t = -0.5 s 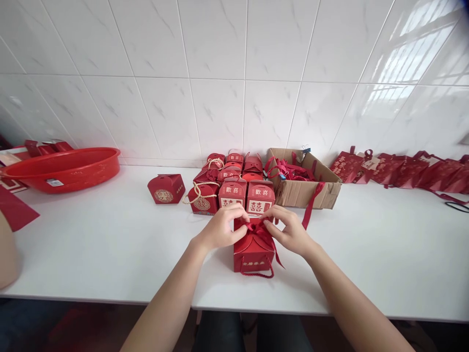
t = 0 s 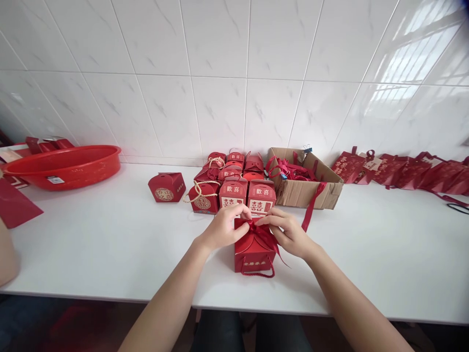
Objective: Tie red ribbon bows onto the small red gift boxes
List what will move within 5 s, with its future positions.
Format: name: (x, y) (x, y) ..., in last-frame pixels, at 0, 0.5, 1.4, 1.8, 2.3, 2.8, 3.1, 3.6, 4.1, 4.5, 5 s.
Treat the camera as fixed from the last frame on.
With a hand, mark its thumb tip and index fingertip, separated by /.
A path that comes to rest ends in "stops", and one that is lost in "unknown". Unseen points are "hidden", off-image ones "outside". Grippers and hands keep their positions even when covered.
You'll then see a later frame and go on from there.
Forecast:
red gift box with ribbon bow: (254, 249) (255, 249) (254, 248) (253, 247) (253, 249) (253, 249) (253, 248) (251, 234) (252, 235) (254, 238) (254, 240)
left hand: (246, 223)/(251, 222) (243, 220)/(250, 218) (251, 234)/(245, 232) (259, 223)/(242, 228) (261, 225)/(241, 226) (262, 225)/(246, 228) (261, 227)/(241, 226) (259, 221)/(241, 214) (248, 199)/(245, 215) (258, 218)/(247, 221) (261, 216)/(248, 220)
right hand: (272, 224)/(256, 227) (272, 229)/(255, 238) (270, 218)/(260, 214) (268, 217)/(260, 215) (274, 216)/(272, 211) (277, 250)/(284, 257) (263, 272)/(279, 283) (270, 201)/(268, 209) (268, 212)/(269, 213) (266, 213)/(273, 215) (271, 214)/(276, 208)

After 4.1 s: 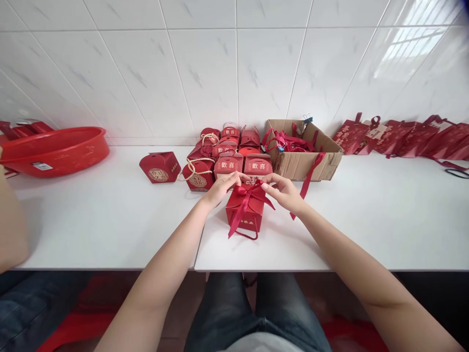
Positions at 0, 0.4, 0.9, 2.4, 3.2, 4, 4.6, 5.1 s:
left hand: (240, 173)/(238, 190) (251, 192)/(240, 195) (254, 190)/(241, 194) (257, 197)/(238, 194) (256, 201)/(238, 195) (249, 185)/(237, 194) (250, 180)/(257, 190) (256, 191)/(245, 196)
right hand: (261, 185)/(263, 186) (259, 186)/(266, 188) (264, 187)/(270, 180) (272, 190)/(265, 186) (275, 189)/(269, 182) (269, 188)/(275, 197) (271, 187)/(275, 197) (266, 189)/(260, 199)

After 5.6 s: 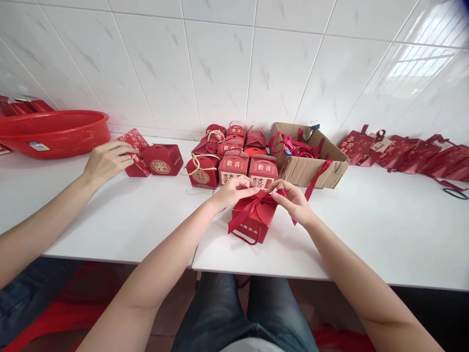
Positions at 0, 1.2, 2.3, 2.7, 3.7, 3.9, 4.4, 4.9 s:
red gift box with ribbon bow: (254, 217) (258, 219) (348, 243) (383, 198) (340, 137) (340, 137) hidden hidden
cardboard box of ribbons: (307, 156) (307, 156) (307, 156) (307, 156) (305, 154) (309, 153) (318, 147) (316, 157)
left hand: (260, 189)/(245, 196) (264, 208)/(260, 208) (252, 182)/(247, 177) (263, 197)/(260, 187) (267, 203)/(264, 186) (274, 204)/(273, 184) (292, 198)/(297, 193) (295, 205)/(294, 202)
right hand: (273, 194)/(279, 199) (281, 178)/(276, 188) (367, 268)/(351, 219) (383, 201)/(402, 186) (306, 173)/(308, 175) (312, 187)/(314, 187) (309, 191)/(323, 193) (309, 162)/(320, 143)

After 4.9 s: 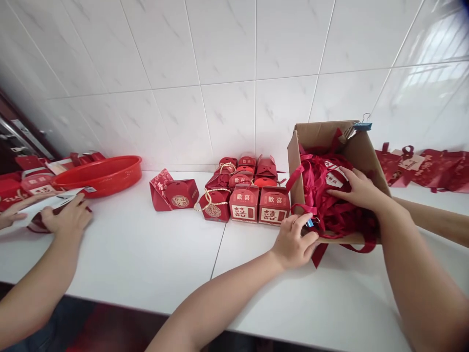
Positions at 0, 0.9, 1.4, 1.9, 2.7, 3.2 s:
right hand: (328, 189)/(337, 168) (350, 185)/(336, 178) (339, 191)/(334, 189) (329, 190)/(328, 188) (350, 189)/(345, 181) (351, 188)/(348, 185)

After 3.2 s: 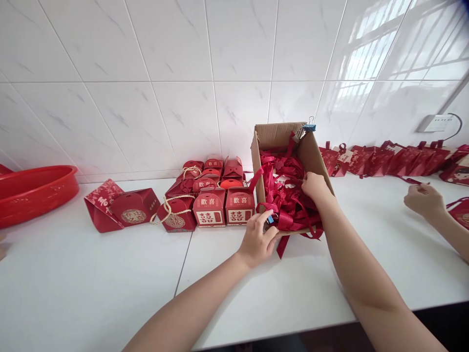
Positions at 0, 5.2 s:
red floral tapered gift box: (104, 205) (146, 185)
left hand: (277, 234)/(276, 234) (130, 174)/(125, 176)
right hand: (305, 183)/(303, 181) (331, 240)/(323, 250)

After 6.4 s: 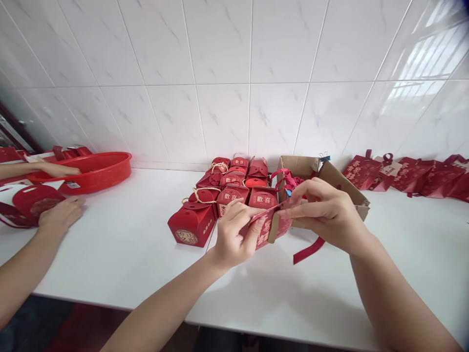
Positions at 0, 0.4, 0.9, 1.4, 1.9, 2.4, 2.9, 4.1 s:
red floral tapered gift box: (267, 227) (268, 230) (271, 236) (263, 235) (272, 245) (263, 238) stops
tan tag with red ribbon: (274, 226) (276, 230) (275, 238) (258, 220) (262, 207) (270, 231) (266, 241) (262, 243)
left hand: (261, 221)/(268, 219) (263, 224)/(269, 223) (262, 227)/(269, 226) (266, 225)/(251, 220) (264, 193)/(260, 192) (275, 221)/(281, 226) (267, 235)/(278, 238) (259, 231)/(276, 236)
right hand: (288, 212)/(281, 219) (290, 214)/(280, 227) (286, 216)/(283, 212) (267, 211)/(276, 211) (278, 228)/(285, 228) (274, 240)/(277, 247) (273, 242)/(272, 244) (275, 241)/(270, 246)

